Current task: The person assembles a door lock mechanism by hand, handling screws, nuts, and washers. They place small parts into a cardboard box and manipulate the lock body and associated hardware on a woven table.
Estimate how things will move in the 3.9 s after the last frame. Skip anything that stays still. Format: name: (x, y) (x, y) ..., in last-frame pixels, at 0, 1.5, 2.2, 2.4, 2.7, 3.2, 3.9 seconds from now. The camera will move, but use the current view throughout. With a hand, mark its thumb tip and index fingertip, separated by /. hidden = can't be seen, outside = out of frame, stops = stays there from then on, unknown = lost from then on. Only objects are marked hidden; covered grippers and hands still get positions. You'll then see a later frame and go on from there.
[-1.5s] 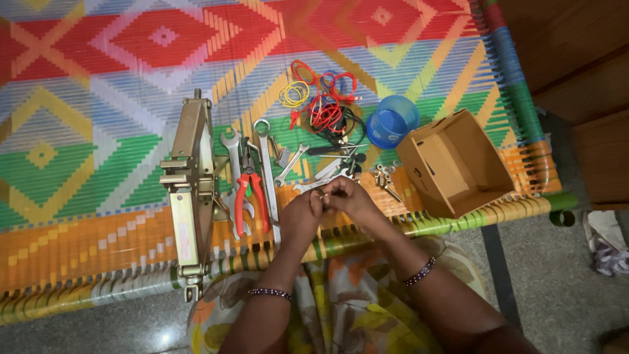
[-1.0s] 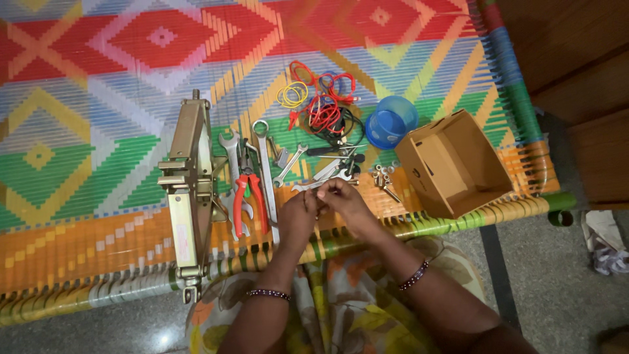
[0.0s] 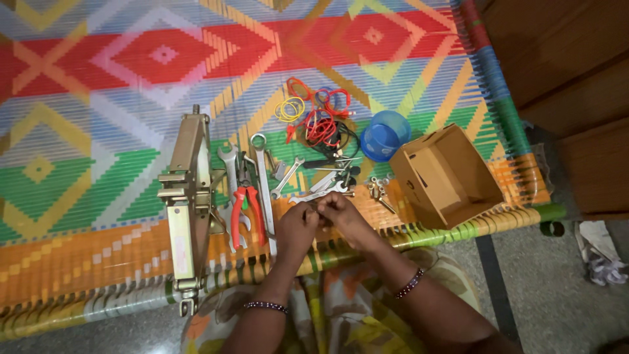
left hand: (313, 213)/(310, 213) (308, 204)/(307, 212) (300, 213)/(310, 210) (303, 218)/(310, 214) (295, 216)/(297, 212) (308, 216)/(306, 205) (310, 211)/(313, 200)
right hand: (320, 205)/(320, 209) (324, 205)/(319, 202) (384, 177)/(381, 176) (377, 184)/(378, 182) (378, 184)/(377, 180) (326, 218)/(322, 208) (327, 204)/(320, 203)

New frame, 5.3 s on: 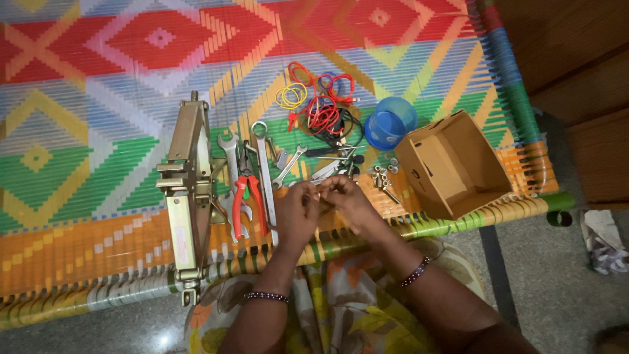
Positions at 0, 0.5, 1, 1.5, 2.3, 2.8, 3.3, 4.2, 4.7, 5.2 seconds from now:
left hand: (314, 194)/(312, 187) (318, 193)/(310, 189) (315, 198)/(313, 193) (314, 200)/(314, 198) (309, 200)/(313, 200) (309, 197)/(309, 198) (306, 199)/(307, 196) (324, 206)/(321, 194) (318, 203)/(316, 199) (314, 205)/(312, 202)
right hand: (324, 193)/(324, 185) (324, 192)/(324, 184) (325, 195)/(321, 182) (327, 183)/(320, 186) (332, 178)/(322, 185) (346, 171)/(332, 171) (329, 187)/(327, 187) (326, 195)/(328, 199) (325, 203)/(325, 198) (320, 198)/(320, 200)

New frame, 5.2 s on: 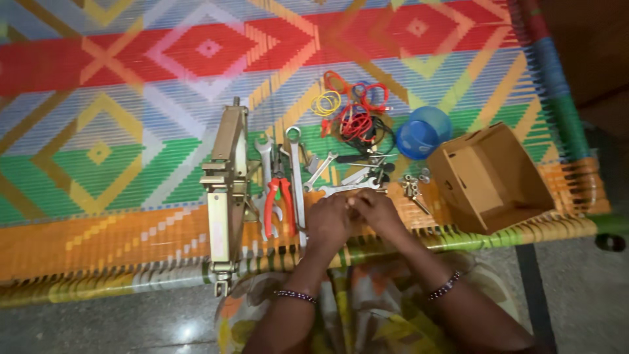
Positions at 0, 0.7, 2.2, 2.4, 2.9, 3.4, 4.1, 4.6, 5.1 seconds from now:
left hand: (346, 208)/(344, 205) (346, 203)/(350, 194) (345, 196)/(349, 201) (358, 206)/(360, 196) (349, 225)/(351, 217) (356, 216)/(353, 213) (368, 212)/(364, 187) (334, 193)/(332, 179) (329, 190)/(330, 176)
right hand: (352, 202)/(352, 204) (354, 199)/(351, 203) (361, 195)/(356, 192) (367, 189)/(355, 199) (419, 178)/(424, 172) (384, 193)/(381, 185) (374, 190)/(366, 195) (417, 182)/(424, 172) (395, 174)/(386, 163)

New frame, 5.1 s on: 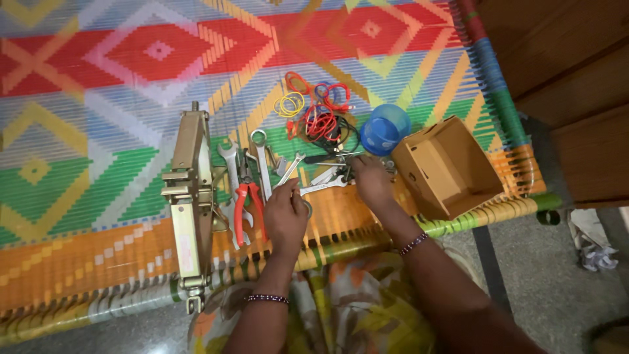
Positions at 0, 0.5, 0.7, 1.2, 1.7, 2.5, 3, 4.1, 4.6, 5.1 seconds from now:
metal rod with black knob: (338, 164) (319, 193) stops
left hand: (296, 194)/(296, 180) (295, 191)/(295, 177) (294, 190)/(295, 177) (313, 196)/(317, 186) (325, 204)/(326, 187) (327, 209)/(326, 197) (321, 202)/(318, 206) (317, 204)/(317, 194) (314, 200)/(310, 204) (321, 206)/(320, 199)
right hand: (358, 171)/(349, 160) (337, 197)/(333, 189) (346, 164)/(348, 157) (342, 166)/(350, 158) (342, 178)/(350, 172) (337, 200)/(334, 202) (330, 205)/(328, 206) (333, 198)/(332, 199) (324, 210)/(324, 207) (331, 200)/(331, 199)

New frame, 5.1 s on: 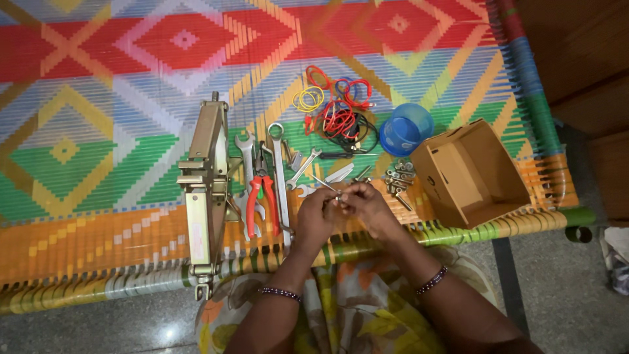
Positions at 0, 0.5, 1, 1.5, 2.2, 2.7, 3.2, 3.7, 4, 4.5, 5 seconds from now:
left hand: (334, 201)/(333, 194) (332, 205)/(333, 191) (329, 194)/(325, 201) (334, 201)/(333, 192) (326, 191)/(324, 190) (335, 197)/(331, 196) stops
right hand: (345, 195)/(345, 195) (346, 195)/(344, 191) (338, 204)/(336, 196) (346, 194)/(342, 190) (339, 199)/(339, 190) (341, 200)/(337, 190) (350, 187)/(343, 188) (359, 178)/(350, 179) (344, 189)/(340, 196) (346, 195)/(343, 187) (344, 198)/(343, 189)

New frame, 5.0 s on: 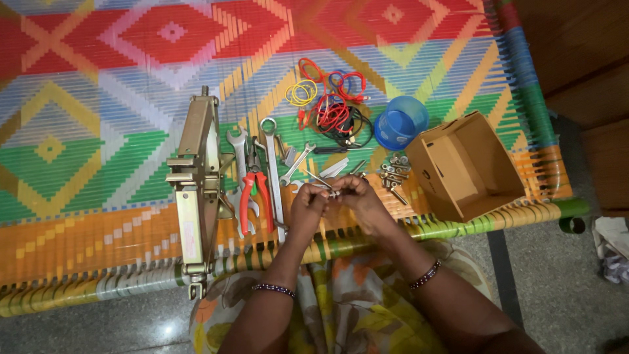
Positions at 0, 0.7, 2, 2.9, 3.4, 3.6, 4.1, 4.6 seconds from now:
left hand: (324, 193)/(323, 194) (324, 194)/(323, 195) (324, 192)/(315, 186) (275, 175)/(271, 171) (273, 173)/(270, 169) (271, 172)/(269, 168) (269, 172)/(267, 167) (262, 174)/(260, 168)
right hand: (338, 195)/(337, 186) (343, 196)/(339, 185) (353, 180)/(349, 175) (357, 185)/(356, 177) (370, 179)/(359, 166) (365, 169)/(365, 162) (389, 165)/(388, 158) (283, 141)/(289, 137)

